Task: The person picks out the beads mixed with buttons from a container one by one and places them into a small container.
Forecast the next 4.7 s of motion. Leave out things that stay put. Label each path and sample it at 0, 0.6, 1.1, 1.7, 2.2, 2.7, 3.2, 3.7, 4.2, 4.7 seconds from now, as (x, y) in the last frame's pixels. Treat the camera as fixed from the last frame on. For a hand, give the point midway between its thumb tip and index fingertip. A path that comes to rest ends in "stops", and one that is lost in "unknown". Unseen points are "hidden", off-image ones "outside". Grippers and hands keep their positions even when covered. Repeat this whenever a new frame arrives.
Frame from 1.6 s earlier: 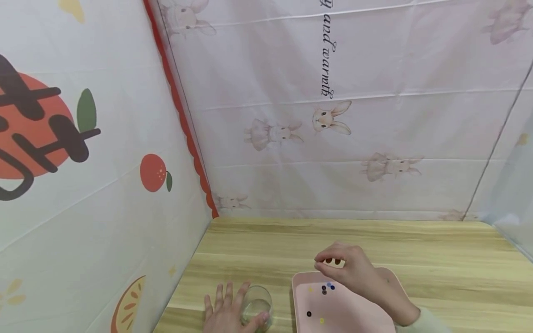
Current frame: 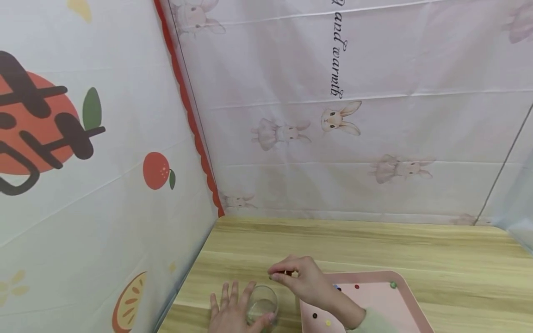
green glass bead: (271, 277) (267, 281) (265, 294) (254, 314) stops
green glass bead: (393, 285) (393, 285) (393, 285) (393, 285) hidden hidden hidden hidden hidden (359, 269)
right hand: (266, 276) (261, 282) (260, 293) (289, 284) (360, 274) (387, 283) (391, 281) (388, 283) (366, 278) (356, 268)

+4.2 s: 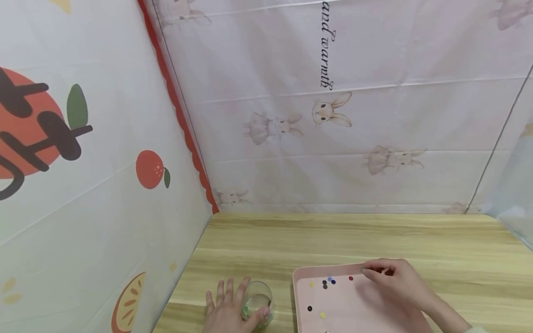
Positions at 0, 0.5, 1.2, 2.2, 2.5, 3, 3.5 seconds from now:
green glass bead: hidden (351, 261) (321, 258) (275, 267) (266, 272) (258, 283) (254, 289)
right hand: (359, 270) (349, 261) (320, 258) (273, 265) (265, 270) (256, 282) (251, 286)

